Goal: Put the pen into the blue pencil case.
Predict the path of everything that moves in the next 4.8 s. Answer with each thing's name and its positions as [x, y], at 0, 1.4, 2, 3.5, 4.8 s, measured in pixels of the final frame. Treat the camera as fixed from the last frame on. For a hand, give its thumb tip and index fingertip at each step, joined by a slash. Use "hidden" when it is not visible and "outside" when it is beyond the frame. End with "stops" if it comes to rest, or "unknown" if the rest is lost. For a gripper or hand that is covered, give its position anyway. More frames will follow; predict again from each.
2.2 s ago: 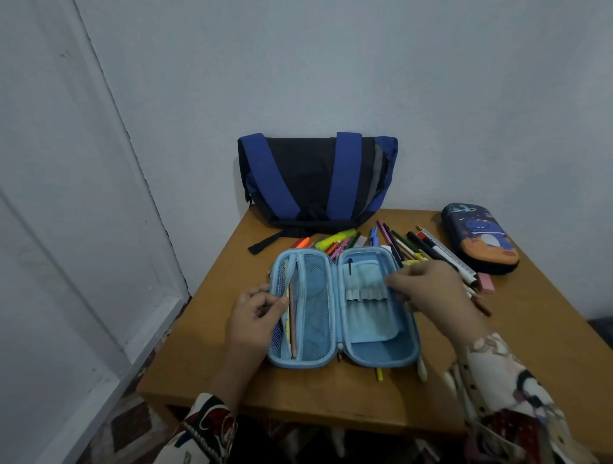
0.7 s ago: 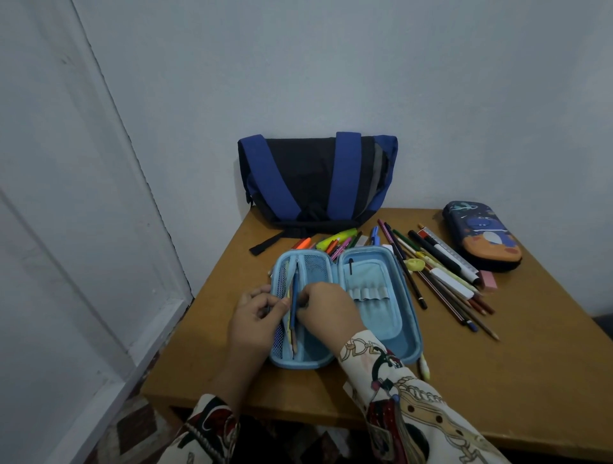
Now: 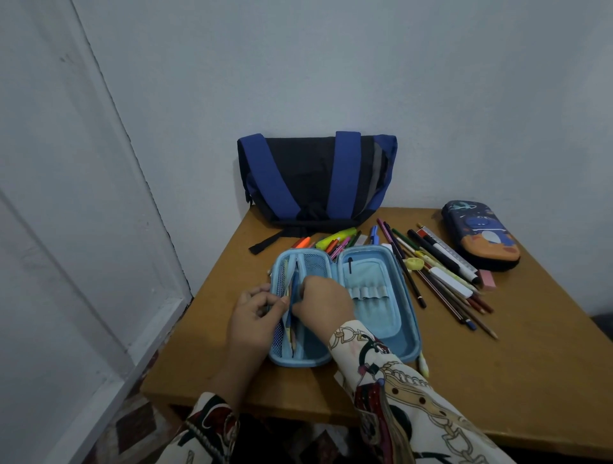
black pencil with white band: [412, 282] [403, 266] [330, 284] [294, 305] [294, 305]
dark striped pencil: [441, 297] [441, 297] [441, 297] [424, 281] [296, 310]
right hand: [293, 294]/[303, 291] [412, 273]/[414, 282] [330, 282]/[328, 285] [433, 288]/[431, 291] [292, 297]/[299, 288]

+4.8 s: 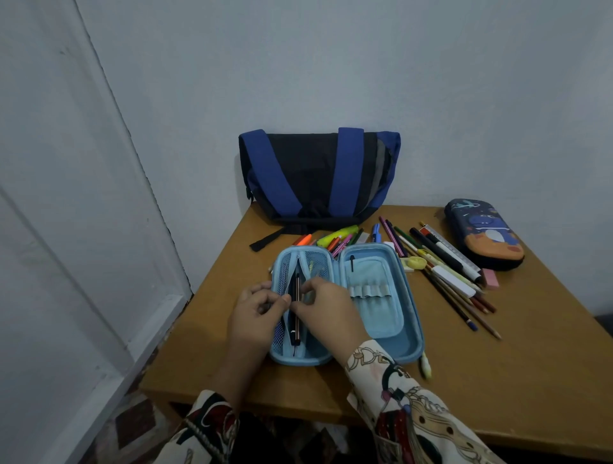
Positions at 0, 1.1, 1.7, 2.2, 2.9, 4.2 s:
yellow pencil with eraser cap: [424, 362] [424, 362] [424, 360] [424, 358] [386, 245] [299, 297]
right hand: [293, 295]/[301, 286] [290, 320]/[287, 293] [333, 272]/[324, 265] [421, 306]/[424, 316] [389, 235]/[385, 232] [300, 287]/[300, 279]

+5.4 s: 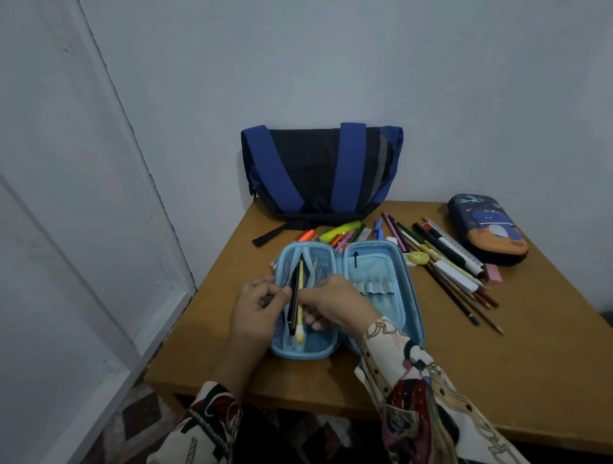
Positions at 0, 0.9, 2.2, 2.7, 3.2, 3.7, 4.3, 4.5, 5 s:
yellow pencil with eraser cap: hidden hidden hidden hidden hidden hidden [416, 262] [361, 279] [312, 305]
left hand: [286, 291]/[287, 300] [284, 289]/[290, 297] [284, 294]/[285, 305] [284, 294]/[284, 305] [284, 289]/[289, 296] [275, 289]/[271, 282] stops
right hand: [297, 297]/[303, 307] [291, 288]/[296, 300] [292, 335]/[307, 333] [289, 325]/[303, 328] [343, 268]/[337, 271] [412, 291]/[413, 291] [420, 269]/[421, 277] [364, 283]/[368, 294] [314, 308]/[323, 324]

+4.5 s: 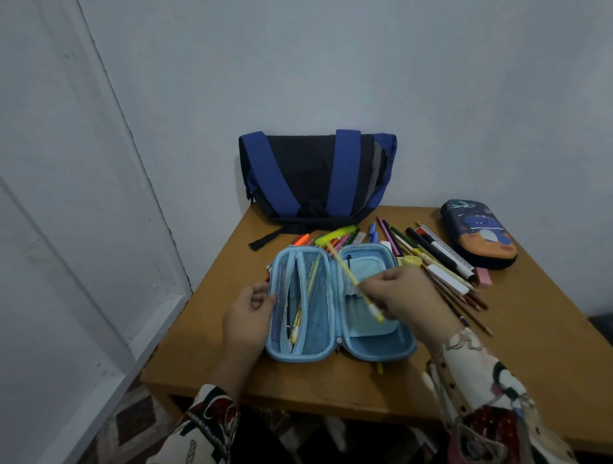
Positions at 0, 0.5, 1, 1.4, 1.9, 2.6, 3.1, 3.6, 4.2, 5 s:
yellow pencil with eraser cap: [354, 281] [307, 307] [294, 301] [292, 310] [293, 309] [296, 300] [296, 301] [292, 305] stops
right hand: [358, 286]/[361, 296] [309, 310]/[317, 326] [304, 293]/[307, 309] [282, 334]/[291, 298] [286, 349]/[289, 297] [291, 332]/[297, 319] [287, 323]/[286, 303] [424, 302]/[416, 291] [384, 312]/[386, 288] [389, 308]/[387, 305]

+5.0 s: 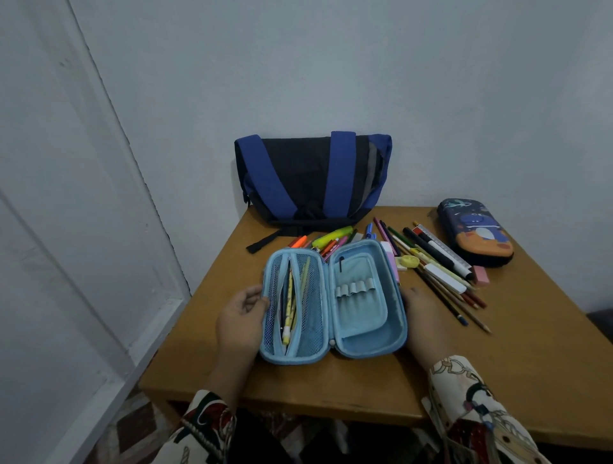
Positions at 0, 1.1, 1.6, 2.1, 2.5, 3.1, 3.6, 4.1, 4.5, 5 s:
brown pencil: [465, 309] hidden hidden hidden [430, 293] [413, 272] [305, 284] [308, 290] [304, 288] [290, 302]
white rectangular eraser: [445, 278] [427, 274] [421, 276] [414, 279] stops
dark pencil with blue end: [443, 298] [426, 287] hidden hidden hidden hidden [433, 307] stops
right hand: [387, 308]/[385, 305] [442, 299]/[442, 284] [434, 294]/[433, 279] [431, 299]/[431, 275] [435, 285]/[441, 273] [424, 273]/[417, 262] [305, 275]/[299, 270] [309, 293]/[306, 286] [306, 291]/[307, 293] [293, 288]/[295, 300]

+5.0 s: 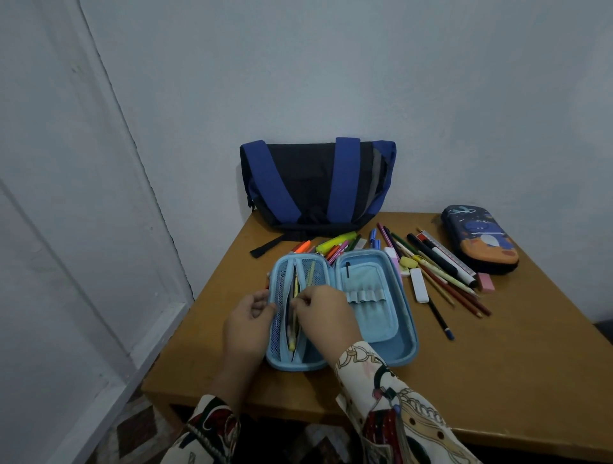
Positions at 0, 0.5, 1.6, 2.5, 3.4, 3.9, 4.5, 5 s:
light blue pencil case: [340, 310] [341, 310] [358, 307] [342, 308] [343, 309] [343, 309] [342, 308] [428, 303]
black marker: [432, 255] [432, 255] [432, 255] [431, 252] [405, 250] [413, 255] [413, 255] hidden
white marker: [450, 261] [450, 261] [450, 261] [443, 251] [417, 253] [422, 255] [430, 262] hidden
pink eraser: [486, 282] [486, 282] [486, 282] hidden [458, 282] [456, 282] [452, 282] hidden
left hand: [271, 302]/[270, 291] [272, 303]/[270, 291] [283, 301]/[283, 283] [273, 301]/[274, 289] [275, 302]/[274, 291] [274, 303]/[276, 292] [275, 302]/[273, 290] [347, 294]/[350, 277]
right hand: [296, 293]/[299, 305] [304, 295]/[305, 299] [430, 296]/[424, 303] [441, 268]/[446, 260] [404, 266]/[406, 257] [428, 263]/[426, 273] [403, 287]/[399, 283] [497, 281]/[486, 277]

